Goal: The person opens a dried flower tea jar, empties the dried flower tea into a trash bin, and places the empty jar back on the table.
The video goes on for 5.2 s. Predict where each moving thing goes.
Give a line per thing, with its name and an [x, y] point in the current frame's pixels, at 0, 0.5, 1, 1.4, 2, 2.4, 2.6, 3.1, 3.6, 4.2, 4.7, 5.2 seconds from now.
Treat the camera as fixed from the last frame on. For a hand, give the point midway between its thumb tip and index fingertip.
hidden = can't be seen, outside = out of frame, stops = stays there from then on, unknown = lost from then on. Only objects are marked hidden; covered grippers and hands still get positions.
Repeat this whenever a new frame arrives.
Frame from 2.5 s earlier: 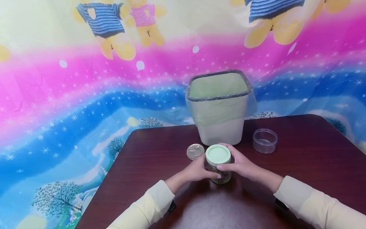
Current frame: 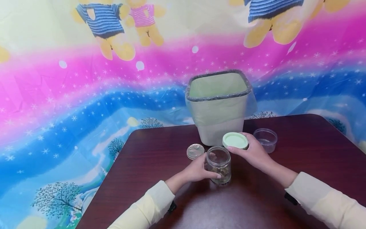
light green jar lid: [235, 141] [241, 146] [240, 154] [240, 155] [239, 158] [240, 159] stops
right hand: [236, 140] [240, 147] [240, 158] [241, 158] [242, 163] [243, 165] [243, 165] [242, 154] [245, 135] [254, 108] [257, 89] [253, 82]

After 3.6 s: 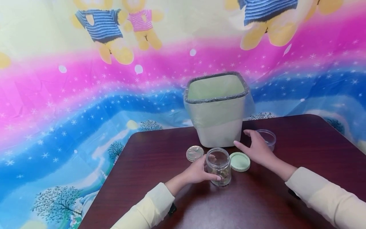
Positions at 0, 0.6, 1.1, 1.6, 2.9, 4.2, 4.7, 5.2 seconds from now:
clear glass jar: [218, 167] [218, 167] [218, 167] [218, 167] [219, 167] [214, 162] [205, 151] [192, 137]
left hand: [221, 168] [221, 169] [221, 168] [220, 167] [221, 167] [216, 160] [206, 149] [193, 135]
right hand: [243, 136] [251, 109] [254, 91] [250, 84] stops

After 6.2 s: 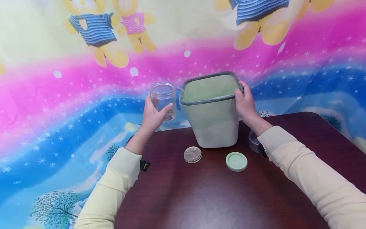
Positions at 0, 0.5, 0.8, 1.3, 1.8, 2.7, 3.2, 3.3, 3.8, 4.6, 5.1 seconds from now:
clear glass jar: [164, 102] [168, 83] [171, 80] [176, 78] [177, 78] [179, 78] [182, 80] [183, 80] [185, 80] [188, 79] [190, 78]
left hand: [165, 97] [170, 82] [174, 78] [180, 78] [183, 78] [186, 78] [188, 81] [188, 81] [191, 82] [196, 81] [199, 81]

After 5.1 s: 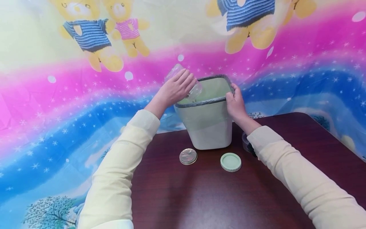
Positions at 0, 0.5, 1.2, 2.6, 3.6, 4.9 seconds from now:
clear glass jar: [184, 81] [185, 81] [188, 80] [189, 78] [185, 77] [175, 77]
left hand: [192, 84] [193, 83] [195, 82] [194, 82] [191, 81] [181, 77]

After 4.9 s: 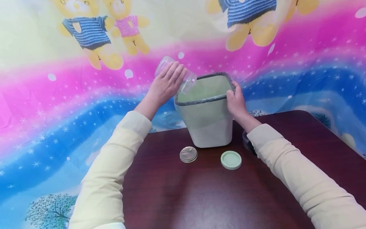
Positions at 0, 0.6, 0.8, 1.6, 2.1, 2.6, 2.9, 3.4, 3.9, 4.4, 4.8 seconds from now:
clear glass jar: [176, 75] [167, 80] [166, 83] [162, 92] [161, 104] [169, 114] [176, 122] [188, 134] [197, 145] [202, 151] [204, 154]
left hand: [182, 75] [171, 78] [170, 82] [164, 92] [163, 101] [171, 113] [178, 121] [190, 132] [198, 143] [203, 149] [205, 151]

